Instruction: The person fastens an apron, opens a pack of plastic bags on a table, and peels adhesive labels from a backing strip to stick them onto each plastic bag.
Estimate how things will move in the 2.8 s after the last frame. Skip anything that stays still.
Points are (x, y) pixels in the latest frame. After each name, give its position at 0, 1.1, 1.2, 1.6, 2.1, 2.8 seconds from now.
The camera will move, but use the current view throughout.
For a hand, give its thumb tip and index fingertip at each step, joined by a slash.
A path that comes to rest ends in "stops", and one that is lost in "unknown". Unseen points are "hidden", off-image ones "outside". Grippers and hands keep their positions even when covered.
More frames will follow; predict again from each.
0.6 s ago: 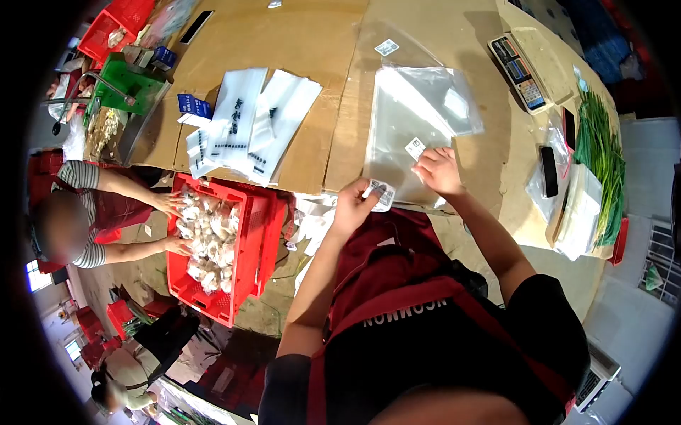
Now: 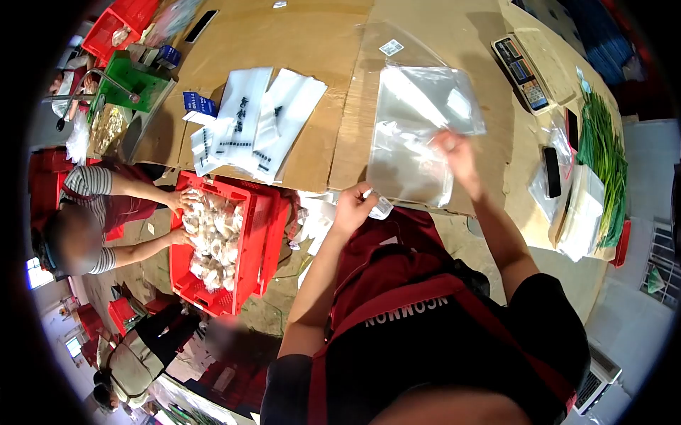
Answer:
white label backing strip: (379, 206) (382, 207) (381, 206) (394, 203) (383, 202) (384, 206)
clear plastic bag: (415, 143) (438, 101) (438, 101) hidden hidden hidden
clear plastic bag: hidden (412, 146) (415, 142) (439, 101) (439, 101) hidden
clear plastic bag: hidden hidden hidden (412, 141) (414, 142) (439, 103)
small white printed label: hidden (419, 150) (427, 144) (461, 114) hidden hidden
small white printed label: hidden hidden hidden (400, 188) (424, 148) (460, 107)
left hand: (376, 195)/(374, 198) (382, 195)/(381, 193) (382, 195)/(381, 194) (399, 194)/(398, 188) (384, 192)/(384, 191) (382, 198)/(381, 201)
right hand: (444, 140)/(446, 137) (420, 168)/(420, 162) (448, 138)/(446, 135) (406, 200)/(409, 197) (423, 161)/(434, 141) (416, 176)/(419, 170)

